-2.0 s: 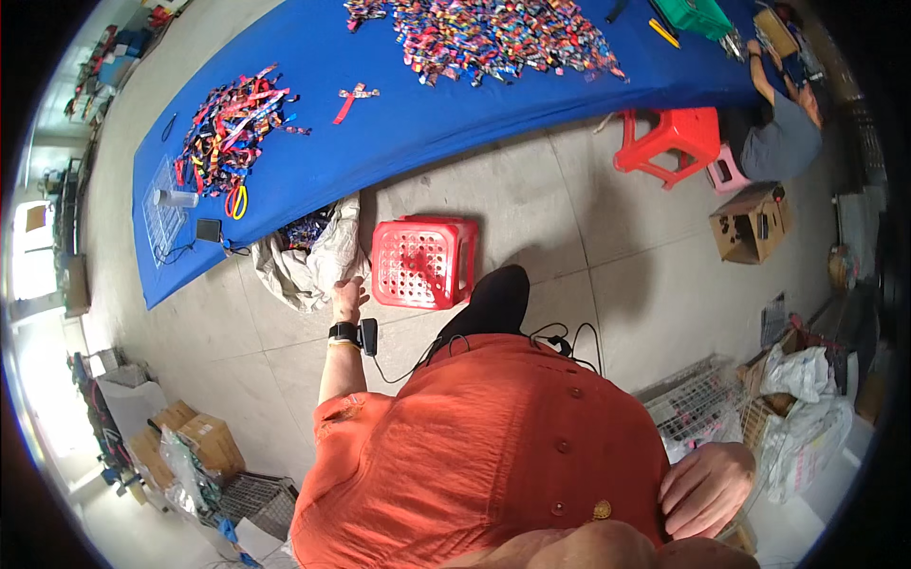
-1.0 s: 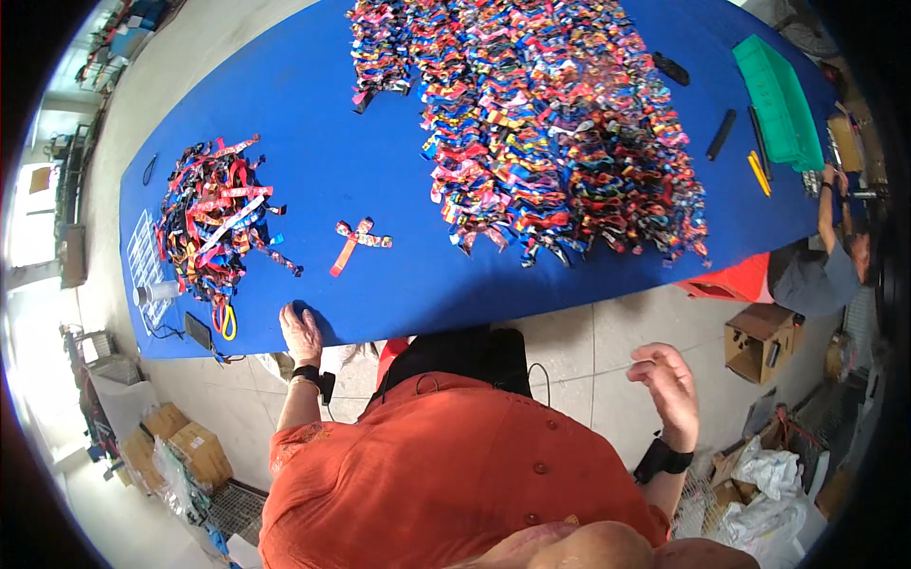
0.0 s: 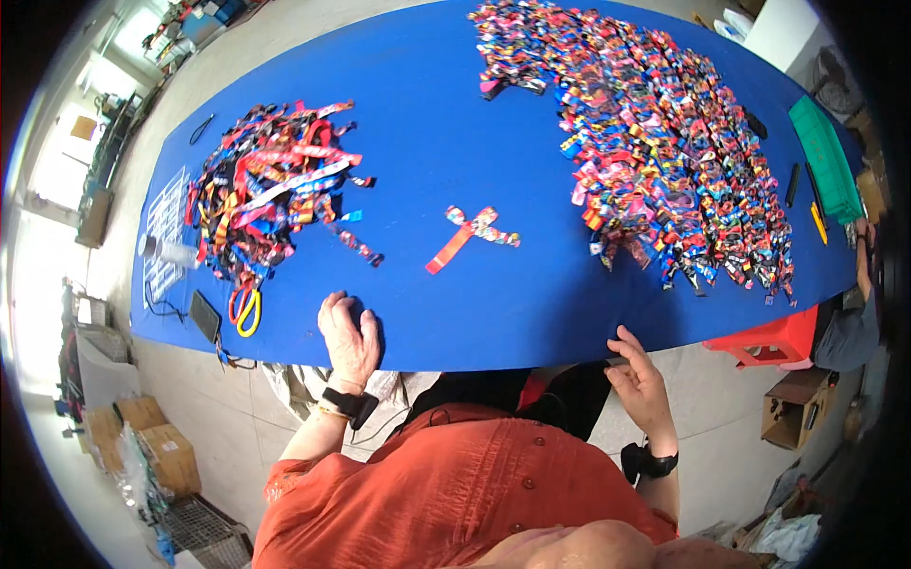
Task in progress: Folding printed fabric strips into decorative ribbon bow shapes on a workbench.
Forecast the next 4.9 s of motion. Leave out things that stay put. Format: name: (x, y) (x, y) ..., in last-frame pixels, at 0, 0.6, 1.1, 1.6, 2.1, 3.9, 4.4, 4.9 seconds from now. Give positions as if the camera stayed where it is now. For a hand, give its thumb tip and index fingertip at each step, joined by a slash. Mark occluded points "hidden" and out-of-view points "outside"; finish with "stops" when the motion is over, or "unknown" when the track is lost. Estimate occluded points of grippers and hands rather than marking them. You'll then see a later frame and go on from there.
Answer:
left hand: (366, 316)/(350, 299) (395, 306)/(369, 290) (404, 315)/(381, 296) (399, 315)/(381, 300) (397, 309)/(381, 295) (393, 325)/(346, 283) (394, 330)/(344, 285) (405, 330)/(368, 287)
right hand: (612, 374)/(613, 344) (590, 353)/(592, 325) (586, 373)/(577, 306) (594, 367)/(576, 304) (594, 361)/(575, 299) (580, 364)/(571, 304) unknown

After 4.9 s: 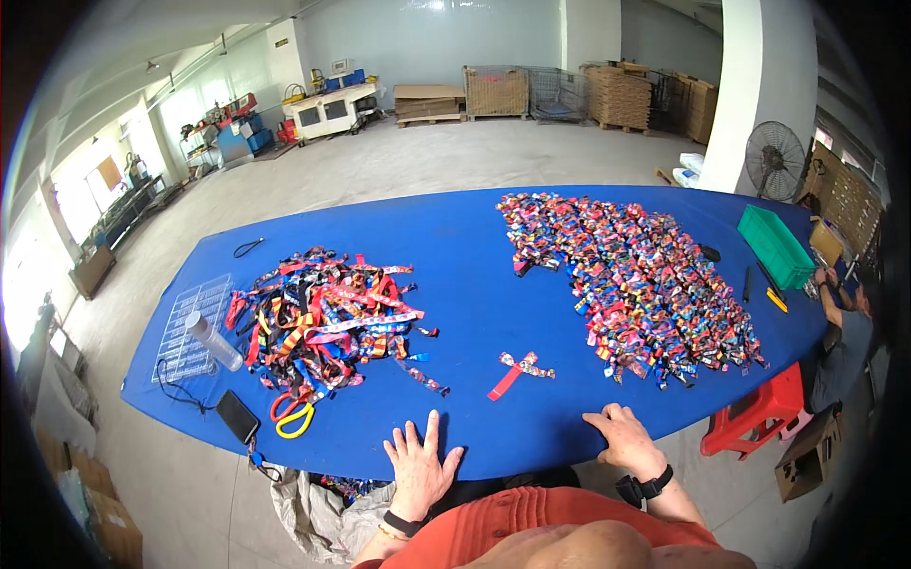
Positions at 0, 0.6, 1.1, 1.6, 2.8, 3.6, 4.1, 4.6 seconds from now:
red patterned ribbon bow: (520, 368) (520, 368) (520, 368) (520, 368) (485, 417) (481, 429) stops
left hand: (461, 451)/(432, 414) (462, 453)/(434, 417) (461, 454)/(437, 420) (460, 454)/(438, 421) (475, 423)/(456, 398) (472, 427)/(483, 425) (478, 433)/(486, 432) (479, 434)/(484, 432)
right hand: (604, 456)/(589, 419) (603, 458)/(588, 419) (606, 459)/(592, 416) (595, 448)/(586, 415) (496, 412)/(501, 408) (495, 425)/(491, 420) (499, 424)/(498, 424) (507, 420)/(502, 419)

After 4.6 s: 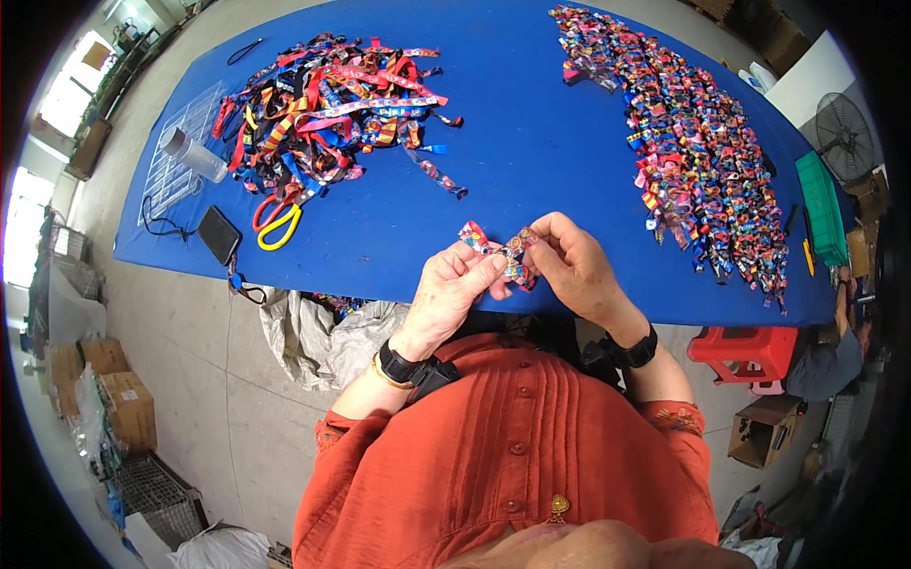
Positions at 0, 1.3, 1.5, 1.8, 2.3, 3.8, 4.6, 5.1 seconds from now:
red patterned ribbon bow: (503, 253) (504, 266) (505, 259) (507, 255) (516, 259) (573, 155) (584, 88) (584, 86)
left hand: (497, 257)/(503, 256) (495, 263)/(502, 252) (497, 259)/(501, 247) (501, 262)/(504, 250) (503, 266)/(501, 258) (474, 259)/(475, 247) (461, 254)/(464, 249) (457, 261)/(460, 257)
right hand: (533, 246)/(526, 244) (520, 252)/(522, 255) (516, 261)/(518, 256) (514, 263)/(517, 260) (515, 269)/(514, 267) (571, 163)/(574, 163) (580, 92)/(583, 95) (587, 87)/(585, 92)

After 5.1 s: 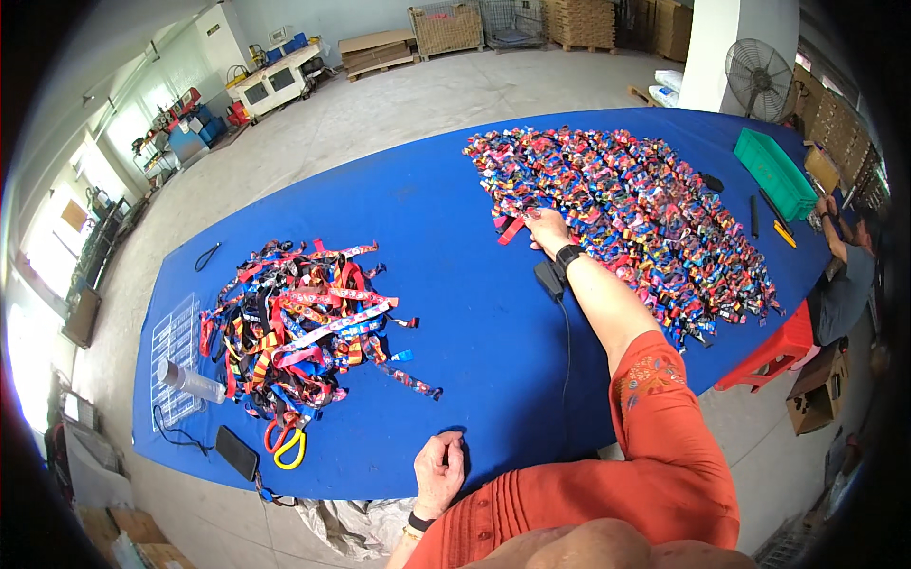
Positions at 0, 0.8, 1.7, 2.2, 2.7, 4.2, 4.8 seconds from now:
left hand: (455, 444)/(457, 439) (453, 445)/(455, 443) (458, 440)/(460, 434) (462, 436)/(467, 427) (462, 434)/(467, 425) (453, 457)/(454, 445) (415, 465)/(413, 458)
right hand: (522, 217)/(523, 221) (523, 216)/(527, 228) (505, 297)/(512, 290) (532, 417)/(507, 382) (430, 377)/(415, 360) (639, 410)/(619, 386) (623, 373)/(626, 372)

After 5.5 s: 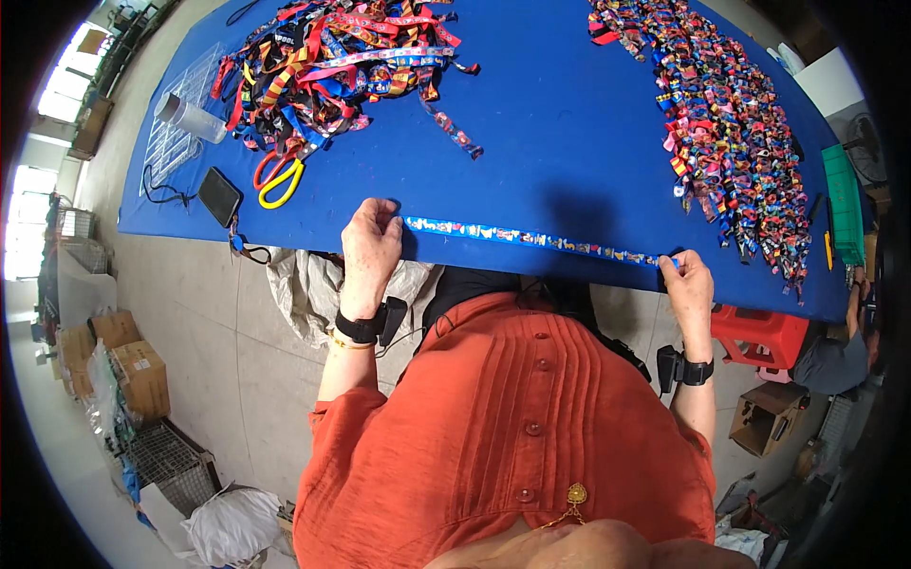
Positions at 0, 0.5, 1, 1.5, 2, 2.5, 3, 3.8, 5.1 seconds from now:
left hand: (396, 221)/(393, 211) (413, 226)/(407, 212) (492, 267)/(498, 234) (472, 268)/(468, 232) (447, 265)/(436, 229) (448, 262)/(438, 228) (451, 263)/(443, 227) (450, 253)/(455, 229) (419, 254)/(422, 229)
right hand: (664, 260)/(673, 268) (662, 259)/(670, 260) (570, 265)/(556, 253) (661, 275)/(653, 261) (661, 283)/(659, 266) (654, 275)/(660, 266) (657, 272)/(662, 265) (658, 273)/(663, 269) (637, 284)/(626, 268)

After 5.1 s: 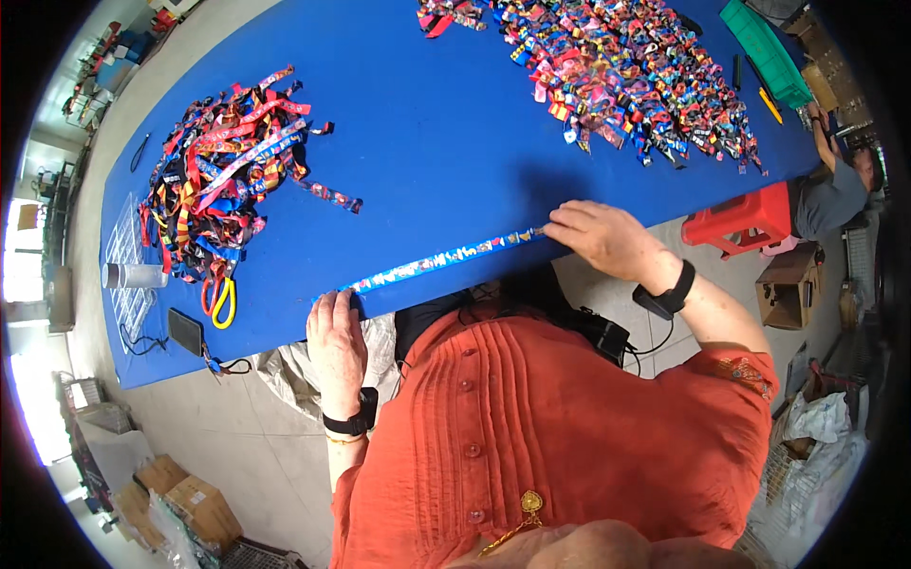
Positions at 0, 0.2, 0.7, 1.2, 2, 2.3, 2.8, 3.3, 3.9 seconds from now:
right hand: (568, 248)/(548, 238) (599, 231)/(583, 219) (567, 244)/(548, 235) (585, 217)/(577, 210) (579, 235)/(580, 229) (594, 311)/(596, 305) (582, 333)/(587, 318) (591, 326)/(598, 319) (583, 356)/(577, 342)

